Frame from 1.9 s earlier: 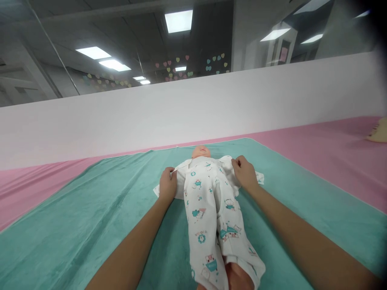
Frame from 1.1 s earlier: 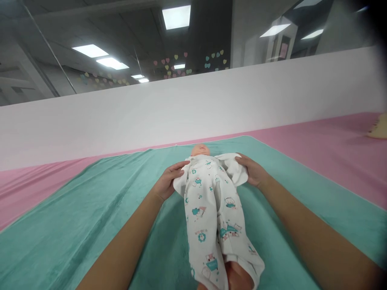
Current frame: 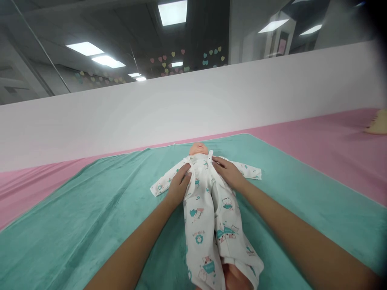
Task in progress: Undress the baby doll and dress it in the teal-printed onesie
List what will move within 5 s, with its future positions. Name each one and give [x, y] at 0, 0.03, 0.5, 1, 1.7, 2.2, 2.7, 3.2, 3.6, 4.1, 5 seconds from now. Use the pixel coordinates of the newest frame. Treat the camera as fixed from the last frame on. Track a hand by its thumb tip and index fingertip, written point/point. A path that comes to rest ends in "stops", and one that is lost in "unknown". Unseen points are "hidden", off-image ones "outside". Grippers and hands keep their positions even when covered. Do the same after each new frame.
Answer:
left hand: [191, 173]/[192, 165] [192, 174]/[193, 165] [200, 179]/[205, 170] [197, 157]/[200, 157] [199, 153]/[200, 155] [200, 155]/[202, 154] [200, 155]/[201, 155] [200, 153]/[198, 153] stops
right hand: [213, 164]/[209, 160] [212, 165]/[207, 159] [208, 168]/[201, 169] unknown

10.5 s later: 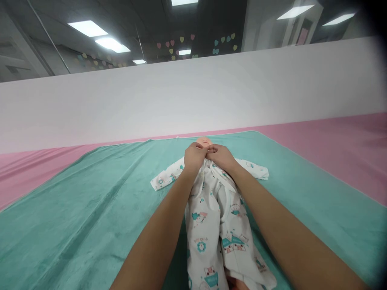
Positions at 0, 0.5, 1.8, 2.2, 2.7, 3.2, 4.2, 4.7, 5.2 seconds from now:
left hand: [205, 150]/[203, 149] [204, 152]/[202, 149] [204, 151]/[202, 149] [198, 149]/[199, 149] [201, 166]/[204, 161] [201, 164]/[202, 165] [202, 164]/[204, 162] stops
right hand: [207, 156]/[204, 152] [206, 157]/[203, 152] [212, 152]/[206, 151] [208, 151]/[208, 154] [209, 170]/[221, 168] [209, 160]/[216, 166] stops

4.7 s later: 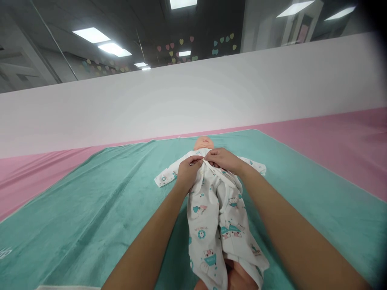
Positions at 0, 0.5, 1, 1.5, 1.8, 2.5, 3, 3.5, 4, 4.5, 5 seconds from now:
left hand: [202, 161]/[204, 158] [202, 162]/[204, 159] [203, 162]/[204, 160] [202, 163]/[203, 161] [202, 163]/[202, 162] [203, 162]/[201, 163] [201, 164]/[200, 162] [201, 163]/[198, 161] [202, 161]/[197, 161] [203, 162]/[200, 159] [199, 169]/[202, 167]

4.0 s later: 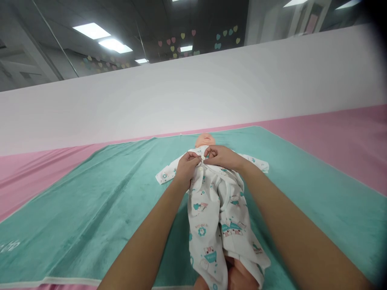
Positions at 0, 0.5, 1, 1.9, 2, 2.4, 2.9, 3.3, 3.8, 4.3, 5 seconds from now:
left hand: [203, 159]/[198, 158] [204, 159]/[201, 156] [200, 166]/[203, 165] [201, 173]/[204, 173] [200, 172]/[202, 173] [207, 171]/[207, 174] [207, 170]/[208, 173] [208, 172]/[206, 175] [209, 174]/[208, 177] [206, 178]/[209, 180] [204, 179]/[207, 177]
right hand: [206, 162]/[206, 158] [207, 157]/[209, 160] [207, 160]/[207, 161] [218, 175]/[216, 177] [218, 173]/[218, 178] [214, 173]/[212, 179] [213, 176]/[212, 182] [215, 174]/[211, 180] [214, 179]/[210, 179] [216, 181]/[212, 183] [213, 180]/[209, 180]

